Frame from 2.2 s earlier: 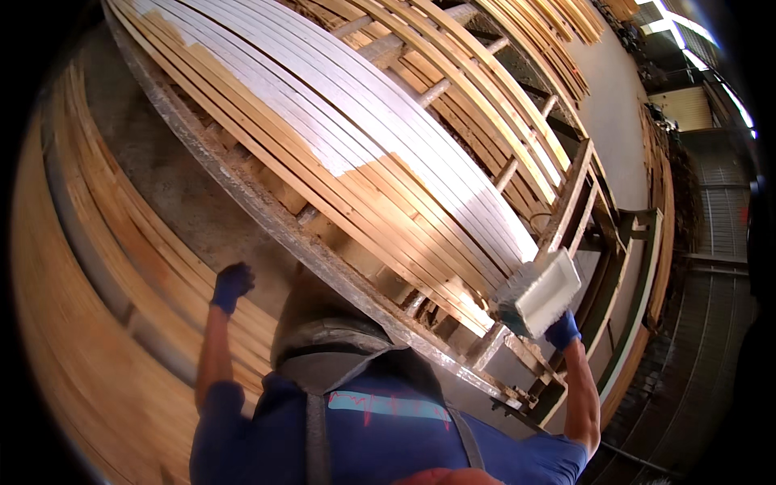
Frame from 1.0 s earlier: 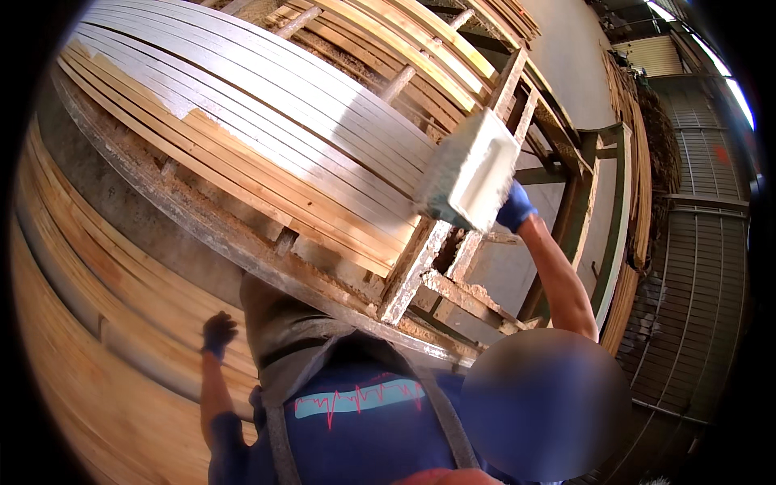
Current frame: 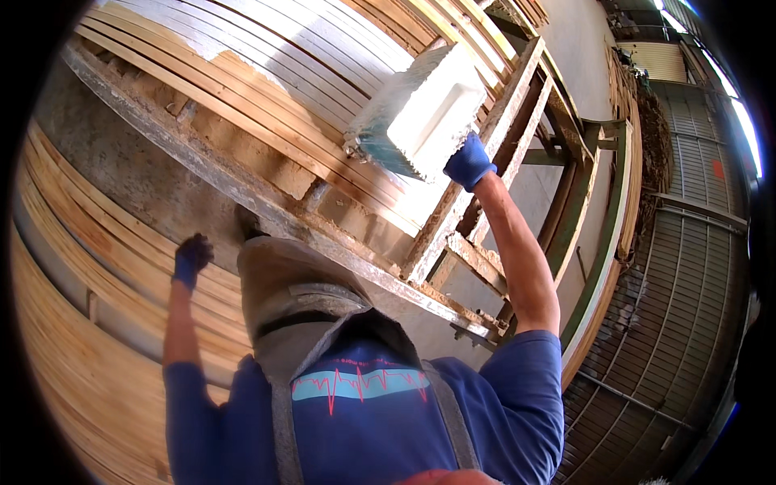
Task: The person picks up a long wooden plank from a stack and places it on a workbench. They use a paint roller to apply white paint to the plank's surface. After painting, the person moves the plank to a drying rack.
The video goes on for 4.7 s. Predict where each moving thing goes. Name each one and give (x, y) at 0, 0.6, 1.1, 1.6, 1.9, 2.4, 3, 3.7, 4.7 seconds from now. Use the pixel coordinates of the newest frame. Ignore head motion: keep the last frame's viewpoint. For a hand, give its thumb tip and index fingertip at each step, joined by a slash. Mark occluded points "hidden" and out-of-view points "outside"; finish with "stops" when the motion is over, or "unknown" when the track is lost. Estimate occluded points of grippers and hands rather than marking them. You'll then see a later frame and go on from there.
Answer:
paint roller with white box reservoir: (418, 115) (483, 228) (162, 26) (429, 201) (477, 217) (443, 154) (252, 29) hidden hidden
left hand: (197, 238)/(205, 242) (223, 307)/(229, 311) (180, 276)/(188, 276) (188, 280)/(198, 284) (210, 260)/(218, 264) (201, 268)/(210, 271) unknown
right hand: (440, 155)/(437, 147) (493, 240)/(489, 222) (192, 50)/(196, 44) (450, 205)/(437, 197) (489, 242)/(488, 233) (451, 188)/(449, 178) (271, 56)/(276, 55) unknown

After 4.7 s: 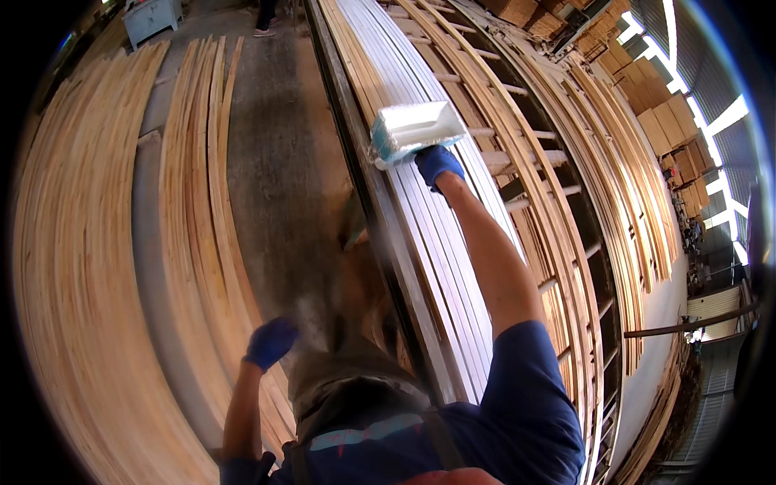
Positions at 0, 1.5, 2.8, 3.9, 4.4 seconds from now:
paint roller with white box reservoir: (416, 131) (400, 94) outside outside outside
left hand: (294, 330)/(291, 327) (233, 171)/(234, 178) (268, 46)/(268, 52) (238, 26)/(239, 30) outside
right hand: (419, 154)/(419, 154) (406, 123)/(409, 123) outside outside outside

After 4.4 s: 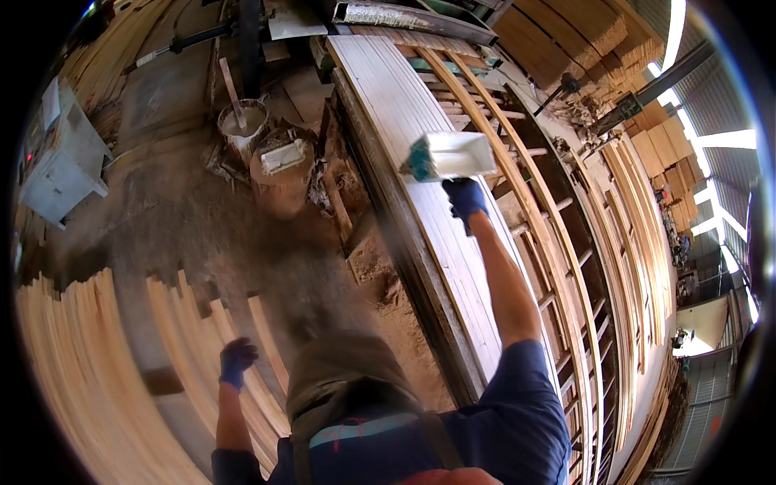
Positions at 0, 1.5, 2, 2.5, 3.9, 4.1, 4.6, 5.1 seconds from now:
paint roller with white box reservoir: (449, 158) (284, 143) (280, 138) (280, 138) hidden hidden hidden hidden
long bare wooden plank: (527, 206) (527, 206) (527, 206) (527, 206) (574, 205) (586, 181) stops
bundle of white-coated wooden planks: hidden hidden hidden (521, 263) (521, 263) (521, 263) (519, 260) (507, 227)
left hand: (240, 342)/(249, 343) (186, 289)/(194, 300) (183, 255)/(188, 264) (239, 158)/(244, 162) (429, 65)/(426, 70) (439, 68)/(434, 73) (444, 106)/(447, 103) (447, 103)/(477, 100)
right hand: (446, 178)/(448, 187) (288, 160)/(293, 164) (284, 159)/(292, 161) (350, 278)/(351, 285) (507, 186)/(506, 192) (512, 168)/(511, 176) (480, 176)/(471, 195) (495, 183)/(488, 191)

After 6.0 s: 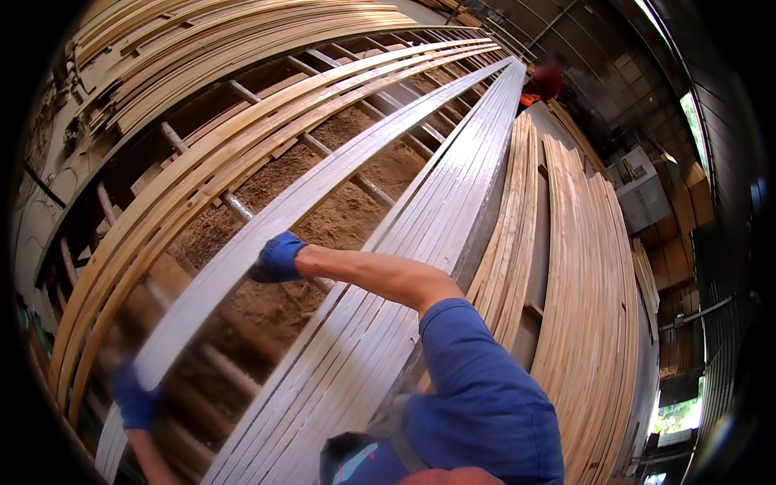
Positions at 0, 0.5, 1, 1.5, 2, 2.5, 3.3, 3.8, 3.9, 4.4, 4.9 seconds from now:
bundle of white-coated wooden planks: (276, 218) (289, 234) (266, 258) (184, 333) (202, 291) (169, 294) (166, 285) (193, 319) (174, 297) (161, 289) (162, 212)
left hand: (161, 392)/(126, 353) (178, 408)/(144, 374) (179, 399)/(147, 370) (182, 394)/(149, 369) (169, 379)/(143, 350) (143, 362)/(120, 349) (195, 418)/(186, 410) (219, 452)/(207, 442) (213, 446)/(201, 435) (217, 454)/(202, 444) (265, 467)/(221, 460)
right hand: (261, 272)/(264, 264) (279, 292)/(285, 284) (275, 292)/(282, 292) (248, 259)/(251, 268) (249, 244)/(248, 243) (224, 218)/(222, 217) (230, 225)/(227, 224) (264, 249)/(265, 249) (261, 244)/(262, 238) (238, 207)/(241, 221) (234, 282)/(243, 291)

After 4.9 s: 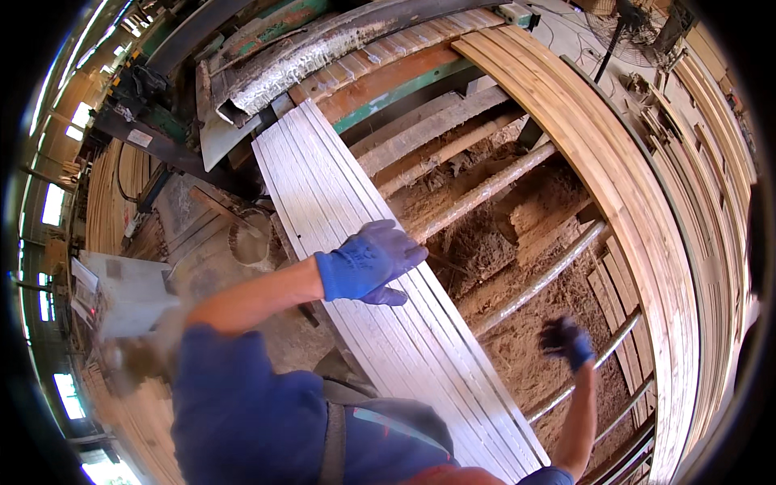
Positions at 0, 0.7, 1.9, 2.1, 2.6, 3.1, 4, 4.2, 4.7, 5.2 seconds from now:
bundle of white-coated wooden planks: (430, 313) (523, 305) (630, 292) (627, 308) (581, 321) (500, 271) (576, 295) stops
bundle of white-coated wooden planks: (388, 346) (388, 346) (388, 346) (388, 346) (388, 346) (388, 346) (437, 312) (470, 328) (478, 308) (494, 293)
left hand: (402, 301)/(421, 247) (486, 284)/(527, 252) (507, 245)/(528, 218) (498, 265)/(522, 235) (410, 277)/(427, 247) (347, 329)/(351, 310) (389, 320)/(396, 323) (415, 305)/(417, 303) (435, 307)/(437, 308) (449, 219)/(477, 227)
right hand: (563, 322)/(550, 323) (566, 331)/(563, 325) (616, 309)/(617, 300) (605, 326)/(604, 319) (571, 350)/(566, 340) (549, 364)/(545, 373) (498, 376)/(497, 367) (554, 364)/(544, 359) (472, 417)/(480, 408) (517, 395)/(517, 389)

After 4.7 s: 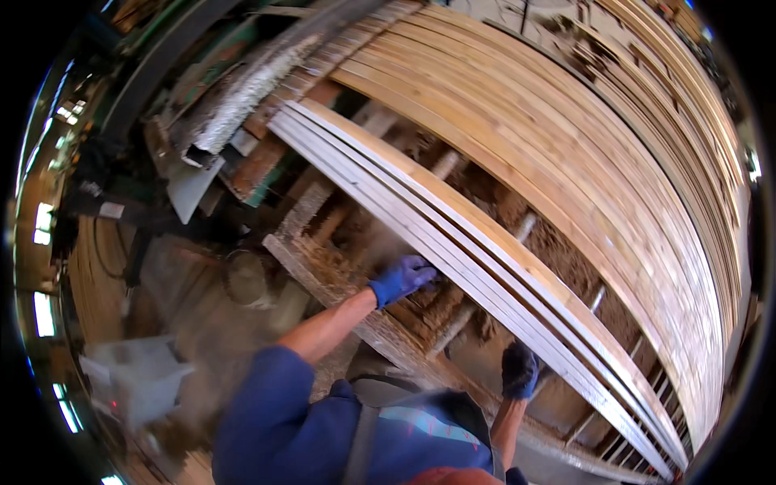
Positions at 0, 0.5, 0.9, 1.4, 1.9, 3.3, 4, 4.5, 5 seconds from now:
bundle of white-coated wooden planks: (473, 255) (480, 236) (501, 239) (463, 322) (462, 283) (446, 307) (470, 281) (452, 239) (452, 239)
left hand: (437, 270)/(439, 271) (408, 192)/(435, 188) (412, 178)/(437, 180) (367, 261)/(386, 267) (399, 241)/(409, 248) (474, 208)/(464, 166) (458, 321)/(464, 283) (345, 352)/(338, 343) (312, 413)/(316, 411)
right hand: (523, 349)/(525, 338) (549, 309)/(547, 304) (562, 297)/(561, 280) (515, 355)/(510, 346) (536, 338)/(520, 329) (510, 365)/(508, 358) (541, 331)/(534, 334) (474, 347)/(471, 336) (283, 293)/(281, 277)

